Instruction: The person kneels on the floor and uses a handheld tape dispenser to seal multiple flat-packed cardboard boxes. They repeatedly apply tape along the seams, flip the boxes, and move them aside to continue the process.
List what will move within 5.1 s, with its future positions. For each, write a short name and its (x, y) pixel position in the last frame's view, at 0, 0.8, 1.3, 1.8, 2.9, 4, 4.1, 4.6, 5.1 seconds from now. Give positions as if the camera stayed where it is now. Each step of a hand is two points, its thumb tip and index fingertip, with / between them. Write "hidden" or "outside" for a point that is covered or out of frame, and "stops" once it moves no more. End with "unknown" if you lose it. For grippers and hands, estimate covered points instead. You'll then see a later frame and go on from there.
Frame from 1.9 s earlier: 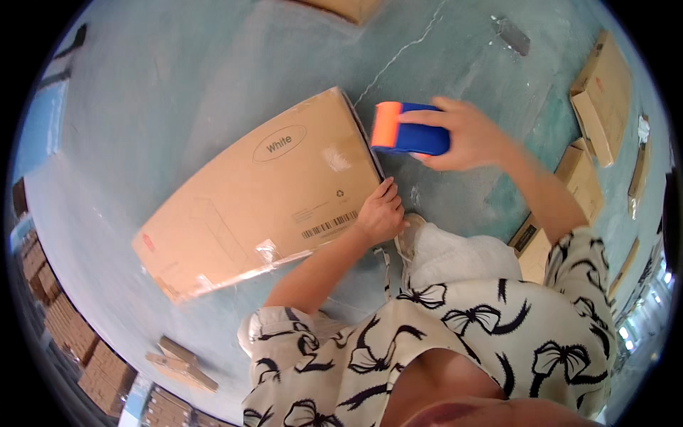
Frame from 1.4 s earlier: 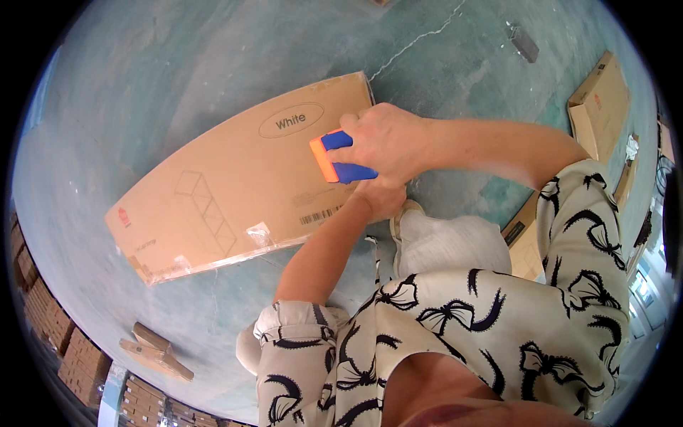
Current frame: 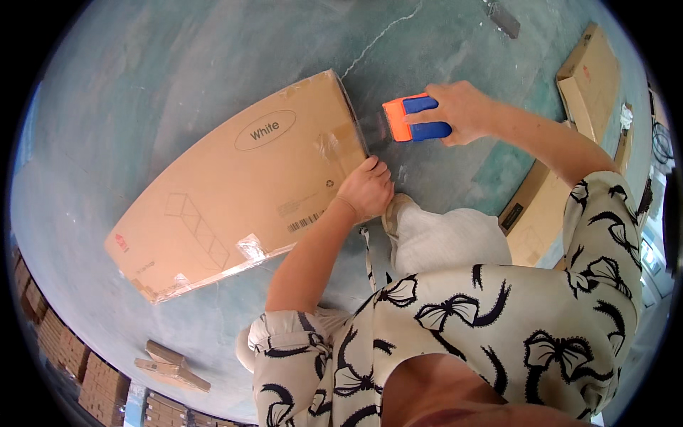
blue and orange tape dispenser: (416, 117) (409, 71) (315, 59) (387, 151) (353, 80) (402, 98) (387, 71) (352, 160) (351, 188)
long flat cardboard box: (243, 190) (263, 175) (260, 160) (265, 175) (229, 156) (244, 128) (250, 124) (249, 124) (220, 138)
left hand: (391, 187)/(379, 188) (352, 110)/(327, 81) (330, 115)/(297, 99) (320, 113)/(293, 96) (319, 145)/(309, 117) (319, 137)/(327, 109) (321, 134)/(325, 105) (307, 141)/(320, 105) (329, 120)/(331, 95)
right hand: (445, 139)/(407, 123) (416, 52)/(396, 60) (296, 60)/(303, 52) (396, 152)/(383, 123) (355, 69)/(338, 64) (413, 89)/(389, 77) (398, 61)/(375, 52) (358, 167)/(335, 146) (359, 203)/(334, 175)

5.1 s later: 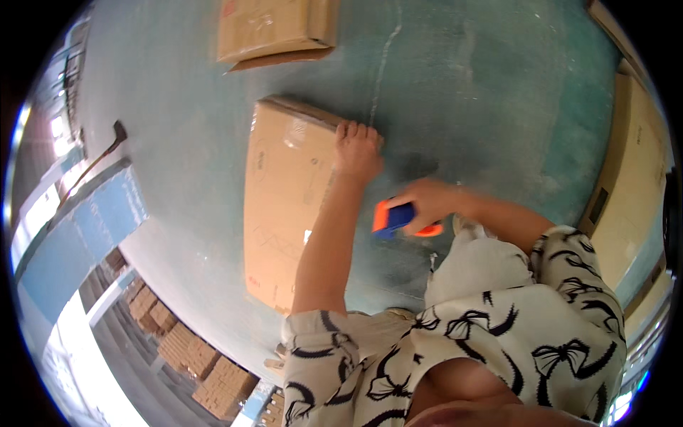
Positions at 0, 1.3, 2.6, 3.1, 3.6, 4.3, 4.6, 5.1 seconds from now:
blue and orange tape dispenser: (403, 219) (260, 250) (247, 301) (268, 316) (263, 299) (232, 267) (248, 258) (269, 318)
long flat cardboard box: (290, 203) (294, 214) (268, 231) (280, 227) (270, 238) (276, 212) (277, 216) (281, 251)
left hand: (377, 157)/(368, 135) (307, 312)/(320, 311) (271, 280)/(260, 284) (297, 284)/(306, 286) (294, 292)/(299, 294) (274, 275)/(277, 270) (285, 282)/(284, 275) (289, 315)/(289, 310)
right hand: (411, 232)/(388, 210) (252, 256)/(254, 241) (237, 306)/(246, 299) (271, 323)/(266, 309) (266, 304)/(261, 294) (238, 276)/(233, 255) (241, 263)/(246, 254) (266, 320)/(265, 316)

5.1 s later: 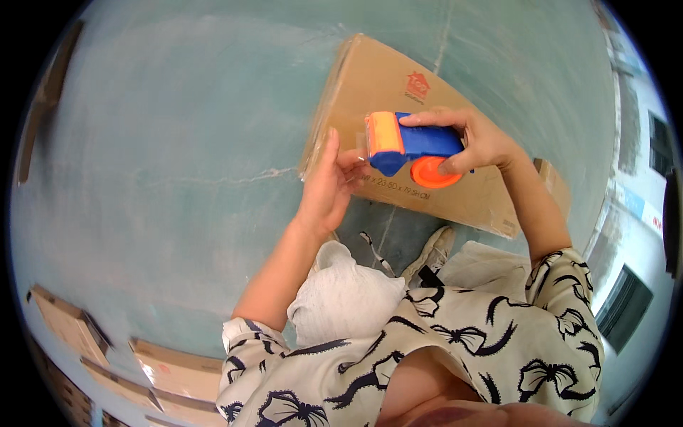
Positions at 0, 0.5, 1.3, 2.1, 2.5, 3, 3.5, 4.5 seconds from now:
blue and orange tape dispenser: (414, 146) (422, 40) (295, 165) (302, 63) (305, 71) (390, 27) (401, 45) (488, 55)
long flat cardboard box: (416, 139) (416, 139) (416, 139) (416, 139) (390, 155) (387, 157) (401, 128) (407, 146)
left hand: (350, 140)/(371, 153) (239, 206)/(245, 209) (256, 192)/(272, 194) (304, 217)/(312, 221) (273, 186)/(259, 198) (280, 195)/(265, 201) (325, 82)/(313, 70) (399, 65)/(377, 63)
right hand: (442, 167)/(405, 122) (459, 72)/(405, 45) (361, 155)/(277, 159) (306, 58)/(292, 93) (296, 71)/(285, 97) (404, 17)/(365, 27) (413, 41)/(373, 51) (490, 49)/(483, 50)

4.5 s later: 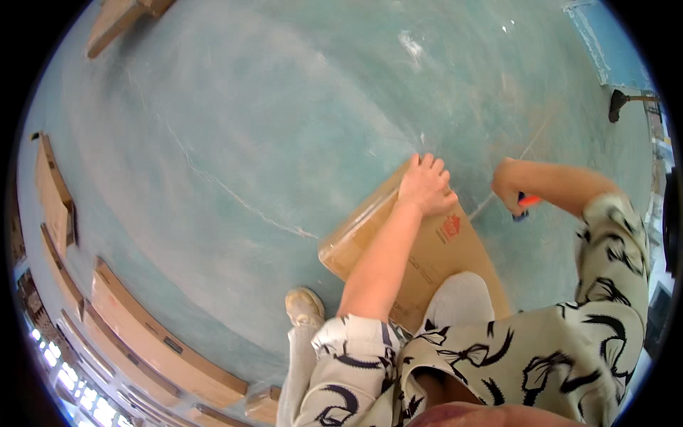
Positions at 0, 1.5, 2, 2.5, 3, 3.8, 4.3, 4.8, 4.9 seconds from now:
blue and orange tape dispenser: (524, 204) (434, 393) (499, 346) (472, 364) (503, 352) (552, 265) stops
long flat cardboard box: (427, 251) (426, 222) (523, 149) stops
long flat cardboard box: (524, 318) (524, 318) (524, 318) (524, 318) (555, 272) (549, 267) (546, 269) (553, 299) (552, 298)
left hand: (453, 185)/(438, 173) (320, 147)/(307, 144) (534, 212)/(537, 206) (537, 202)/(544, 193) (517, 243)/(536, 241) (512, 247)/(527, 243) (516, 245)/(526, 245) (525, 285)/(537, 279) (525, 284)/(537, 278)
right hand: (528, 200)/(523, 198) (430, 397)/(428, 388) (492, 346)/(491, 339) (459, 368)/(462, 357) (491, 359)/(489, 350) (547, 263)/(538, 265) (520, 296)/(541, 286) (528, 292)/(541, 286) (543, 293)/(554, 291)

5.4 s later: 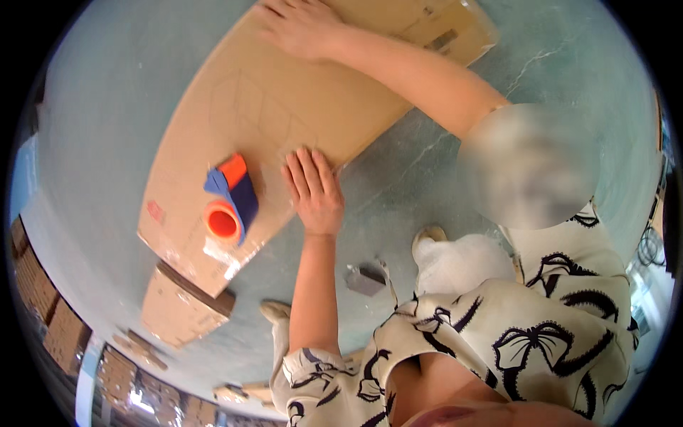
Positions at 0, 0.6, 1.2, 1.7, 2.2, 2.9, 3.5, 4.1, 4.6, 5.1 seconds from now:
blue and orange tape dispenser: (231, 200) (231, 200) (231, 200) (241, 186) (454, 45) (419, 62) (453, 148) (460, 149) (284, 212) (349, 234)
long flat cardboard box: (288, 112) (288, 146) (270, 148) (269, 136) (281, 129) (288, 123) (294, 119) (281, 130) (251, 169) (258, 172)
left hand: (331, 171)/(312, 152) (335, 178)/(332, 166) (338, 170)/(331, 154) (349, 162)/(346, 138) (354, 154)/(361, 132) (399, 124)/(398, 103) (396, 124)/(396, 106) (407, 106)/(406, 66) (289, 208)/(281, 198) (294, 209)/(289, 202)
right hand: (266, 31)/(263, 8) (251, 31)/(255, 28) (283, 129)/(288, 105) (254, 192)/(277, 180) (448, 54)/(437, 38) (422, 89)/(426, 45) (446, 170)/(452, 134) (452, 154)/(453, 119) (276, 235)/(279, 179) (349, 244)/(355, 212)

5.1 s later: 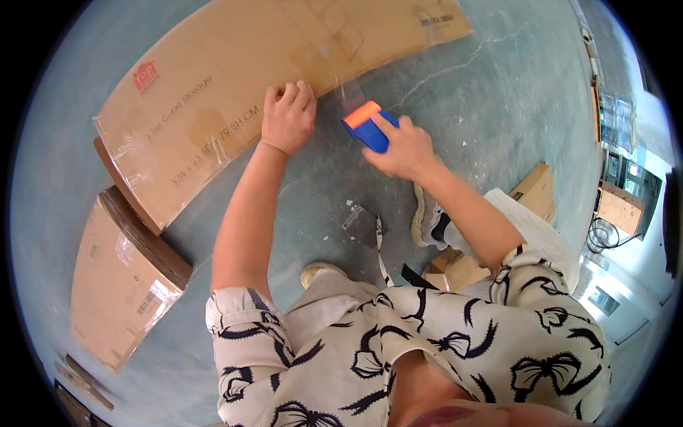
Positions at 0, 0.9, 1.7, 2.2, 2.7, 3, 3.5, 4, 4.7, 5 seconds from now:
blue and orange tape dispenser: (371, 126) (267, 163) (278, 165) (307, 134) (274, 214) (288, 149) (262, 138) (426, 52) (489, 48) (476, 52)
long flat cardboard box: (272, 75) (269, 57) (277, 51) stops
left hand: (311, 103)/(311, 90) (220, 165)/(203, 146) (227, 158)/(220, 136) (254, 137)/(229, 117) (226, 203)/(248, 197) (171, 213)/(170, 213) (155, 212)/(143, 237) (152, 183)/(141, 216) (177, 160)/(146, 162) (412, 68)/(420, 42)
right hand: (366, 146)/(373, 112) (247, 174)/(259, 132) (250, 170)/(271, 142) (326, 141)/(292, 115) (325, 204)/(258, 218) (328, 147)/(275, 155) (279, 151)/(242, 152) (439, 76)/(421, 64) (497, 69)/(483, 47) (484, 65)/(481, 55)

